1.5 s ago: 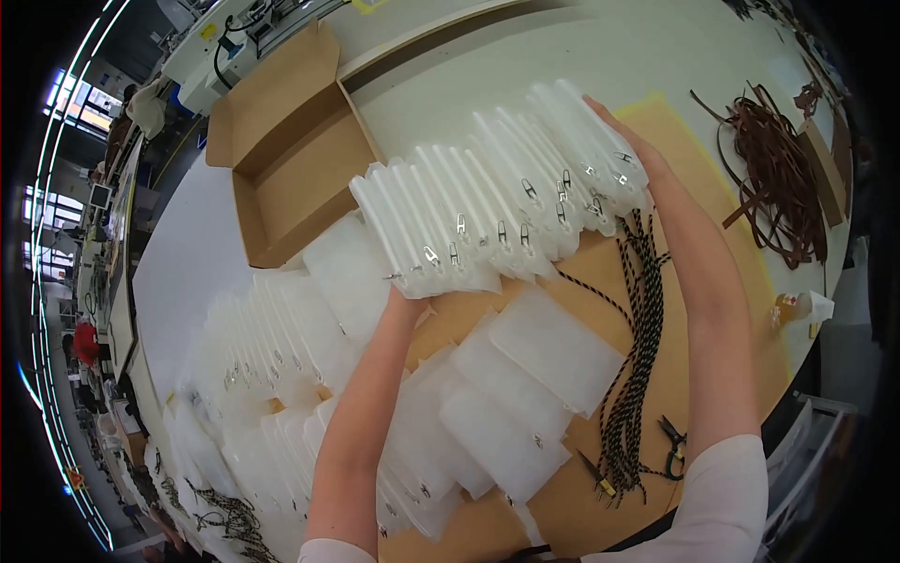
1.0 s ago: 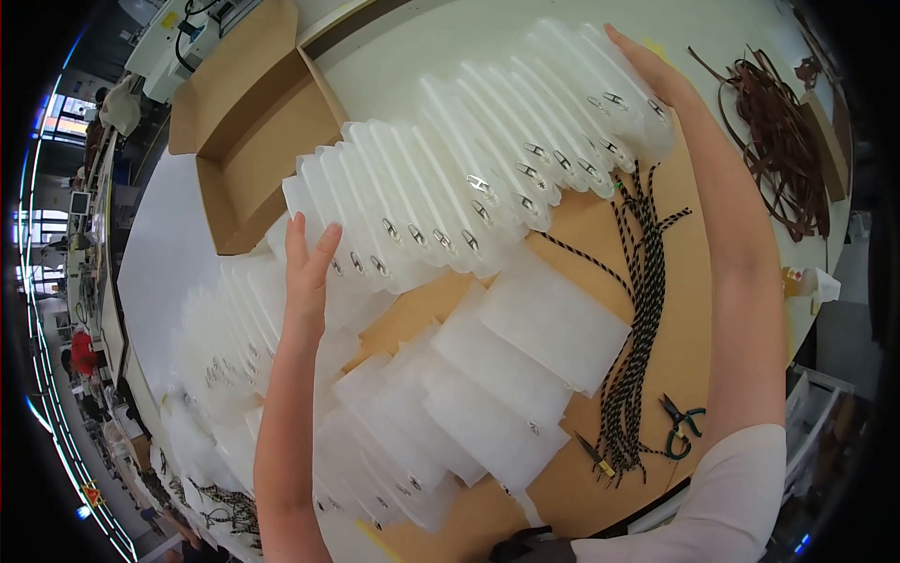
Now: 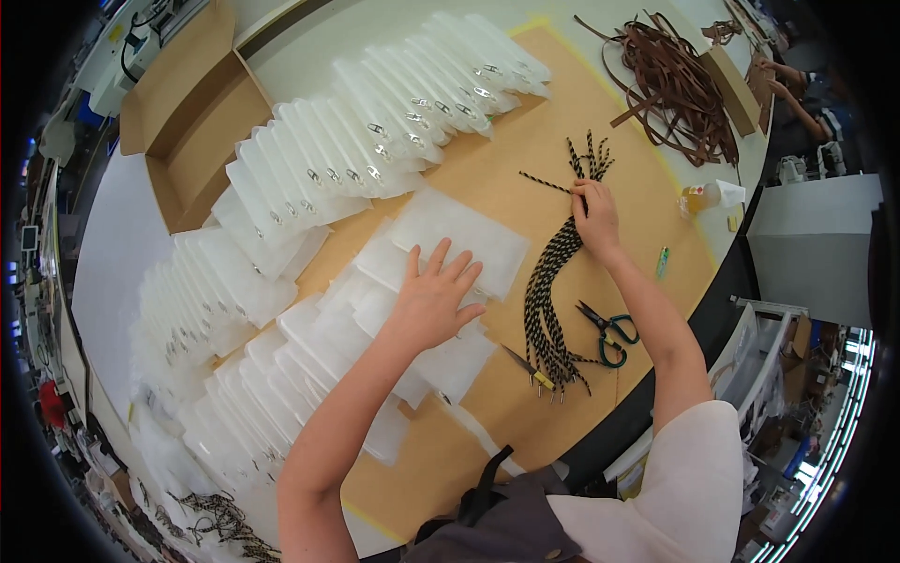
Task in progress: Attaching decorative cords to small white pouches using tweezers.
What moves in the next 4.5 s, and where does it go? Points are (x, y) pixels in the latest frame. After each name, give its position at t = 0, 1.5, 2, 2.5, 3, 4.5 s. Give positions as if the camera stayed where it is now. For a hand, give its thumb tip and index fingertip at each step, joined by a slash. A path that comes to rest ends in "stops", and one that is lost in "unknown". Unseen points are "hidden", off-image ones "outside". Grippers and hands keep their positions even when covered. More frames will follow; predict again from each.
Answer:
row of white zipper pouches: (330, 352) outside stops
left hand: (482, 305)/(479, 263) (434, 555)/(431, 550) (522, 528)/(524, 522) (492, 557)/(493, 551) outside/(485, 561) outside
right hand: (576, 196)/(575, 191) (429, 490)/(428, 488) (391, 529)/(371, 535) (391, 528)/(370, 529) (394, 526)/(371, 532) (448, 515)/(444, 508)

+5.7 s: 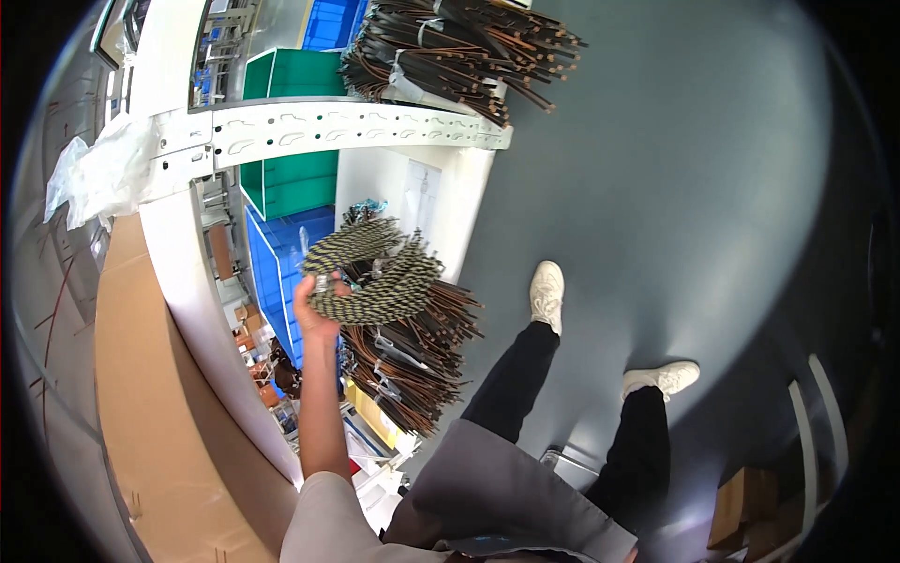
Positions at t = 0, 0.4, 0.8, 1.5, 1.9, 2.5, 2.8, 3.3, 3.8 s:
tied bundle of braided cords: (366, 274) (641, 375) outside hidden hidden hidden hidden outside outside
left hand: (311, 276)/(324, 264) (605, 434)/(615, 377) outside unknown
right hand: (648, 509)/(646, 505) (665, 475)/(658, 449) unknown

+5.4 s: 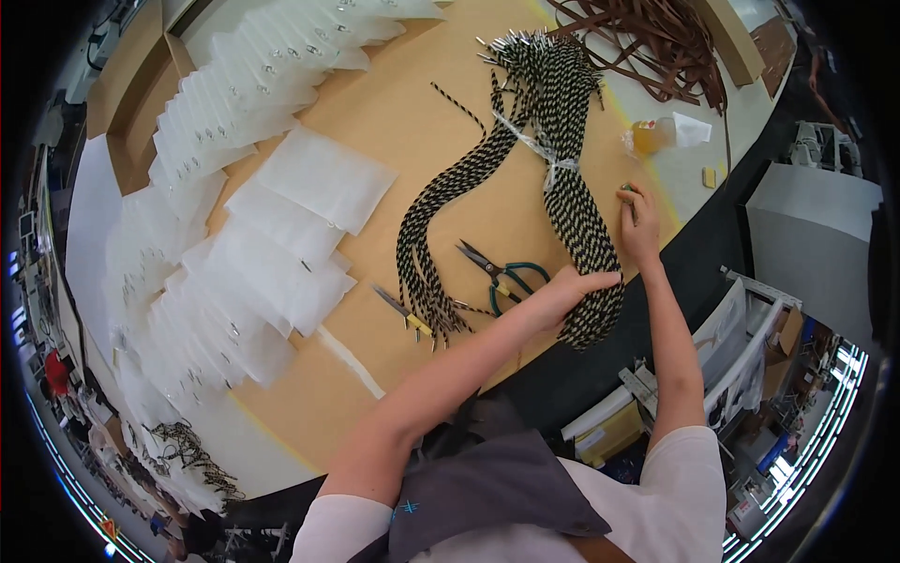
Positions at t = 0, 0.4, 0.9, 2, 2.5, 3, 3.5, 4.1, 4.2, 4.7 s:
row of white zipper pouches: (246, 281) (246, 281) (246, 281) (246, 281) (231, 292) (222, 311) (224, 289) (196, 314) stops
loose bunch of braided cords: (429, 204) (429, 204) (439, 216) (404, 297) stops
green-handled scissors: (503, 277) (503, 277) (544, 253) (552, 274) stops
yellow-handled tweezers: (404, 311) (394, 311) (383, 311) (372, 369) stops
pile of white pouches with cords: (176, 450) (176, 450) (176, 450) (176, 450) (176, 450) (176, 450) (176, 450) (176, 450) (193, 466) (191, 463)
single white zipper pouch: (328, 179) (328, 179) (328, 179) (328, 179) (298, 189) (269, 217) (242, 248) hidden hidden hidden
left hand: (616, 278)/(615, 274) (432, 295)/(424, 274) (445, 335)/(439, 302) (349, 383)/(336, 361) (237, 326)/(211, 302) (220, 339)/(200, 319) (251, 452)/(228, 451) (223, 501)/(232, 517) (219, 498)/(228, 513) (206, 491)/(208, 502)
right hand: (620, 206)/(618, 196) (547, 256)/(547, 240) (538, 266)/(542, 253) (486, 232)/(493, 208) (296, 213)/(306, 171) unknown

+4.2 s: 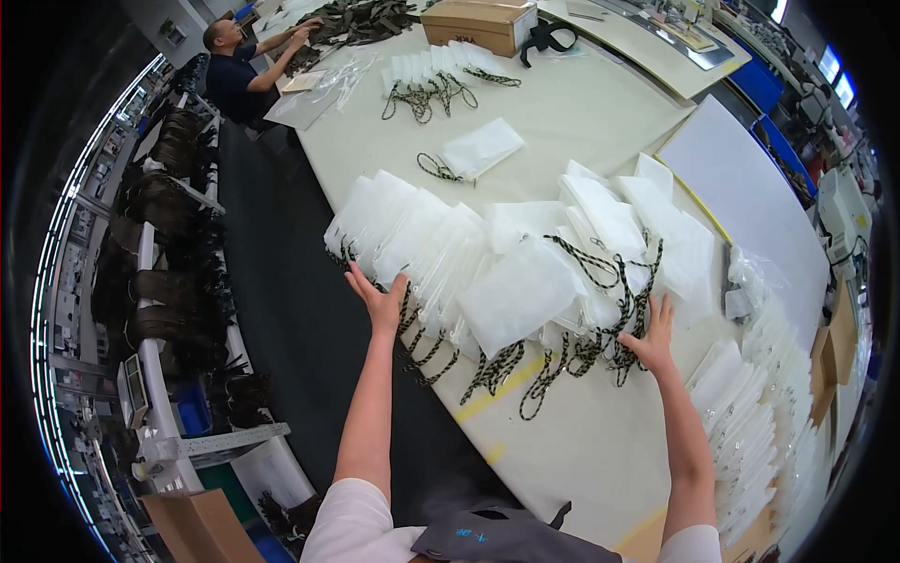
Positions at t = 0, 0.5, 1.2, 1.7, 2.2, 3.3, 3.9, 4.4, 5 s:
pile of white pouches with cords: (513, 267) (506, 252) (518, 204) (555, 204) (548, 189) (527, 201) stops
left hand: (410, 277)/(356, 264) (415, 233)/(379, 218) (378, 177)/(371, 169) (533, 318)/(542, 280) (492, 261)/(515, 229) (569, 483)/(601, 473) (599, 525)/(623, 506) (509, 517)/(508, 509) (521, 505)/(517, 506)
right hand: (623, 338)/(660, 297) (571, 353)/(631, 311) (518, 264)/(587, 248) (670, 277)/(699, 281) (618, 209)/(647, 200) outside outside outside outside

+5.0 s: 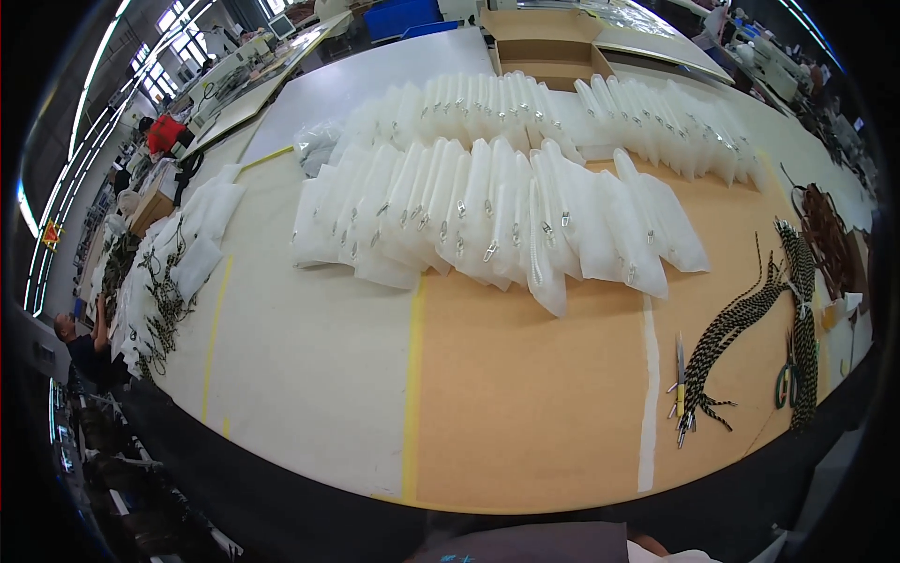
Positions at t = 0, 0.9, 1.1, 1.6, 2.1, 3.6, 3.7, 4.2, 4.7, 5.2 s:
row of white zipper pouches: (485, 211) (485, 211) (512, 199) (489, 196) stops
yellow-handled tweezers: (681, 377) (681, 377) (681, 377) (681, 377) (681, 377) (681, 377) (681, 377) (681, 377) (681, 377) (737, 333)
single white zipper pouch: (665, 214) (665, 214) (665, 207) (707, 329) (535, 490) (552, 472) (556, 468) (559, 469) (546, 446) (553, 435)
left hand: (438, 487)/(449, 491) (554, 348)/(575, 317) (580, 282)/(606, 256) (576, 361)/(582, 307) (518, 492)/(531, 470) (510, 520)/(526, 498) (513, 518)/(529, 496) (520, 523)/(533, 493) (518, 501)/(528, 483) (525, 492)/(535, 473)
right hand: (623, 487)/(615, 491) (686, 263)/(695, 218) (676, 250)/(678, 211) (714, 358)/(710, 335) (559, 502)/(554, 476) (575, 511)/(607, 490) (580, 506)/(600, 494) (596, 503)/(604, 506) (647, 434)/(658, 424) (733, 348)/(737, 338)

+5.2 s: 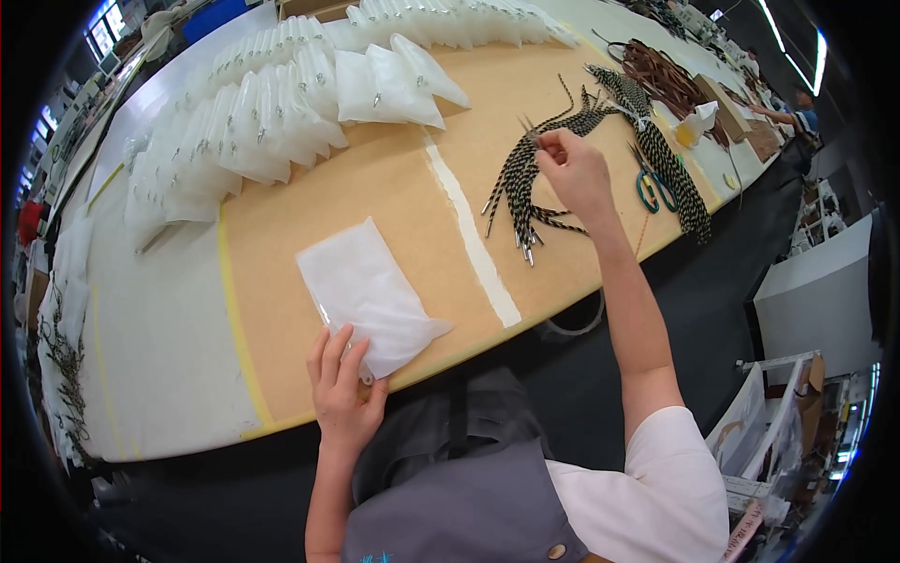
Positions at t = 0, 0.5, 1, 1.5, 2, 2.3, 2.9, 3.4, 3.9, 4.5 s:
yellow-handled tweezers: (534, 135) (589, 187) stops
single white zipper pouch: (368, 298) (369, 289) (366, 295) (361, 298) (361, 298) (377, 297) (407, 337) (417, 326) (411, 330) (409, 332)
single braided cord: hidden (545, 191) (522, 203) (432, 363) (410, 397) (478, 328) (486, 325) (496, 314) (489, 312) (409, 431)
left hand: (375, 375)/(365, 344) (375, 366)/(364, 333) (394, 380)/(362, 339) (445, 445)/(447, 431) (372, 428)/(376, 417) (368, 350)/(367, 326) (403, 405)/(402, 387) (425, 414)/(422, 411) (413, 412)/(408, 412) (439, 506)/(435, 502)
right hand: (541, 153)/(543, 145) (552, 218)/(559, 211) (542, 276)/(533, 265) (451, 435)/(444, 427) (536, 438)/(520, 456) (416, 431)/(399, 427) (417, 415)/(407, 408) (440, 402)/(427, 382) (437, 420)/(419, 382) (443, 480)/(431, 469)

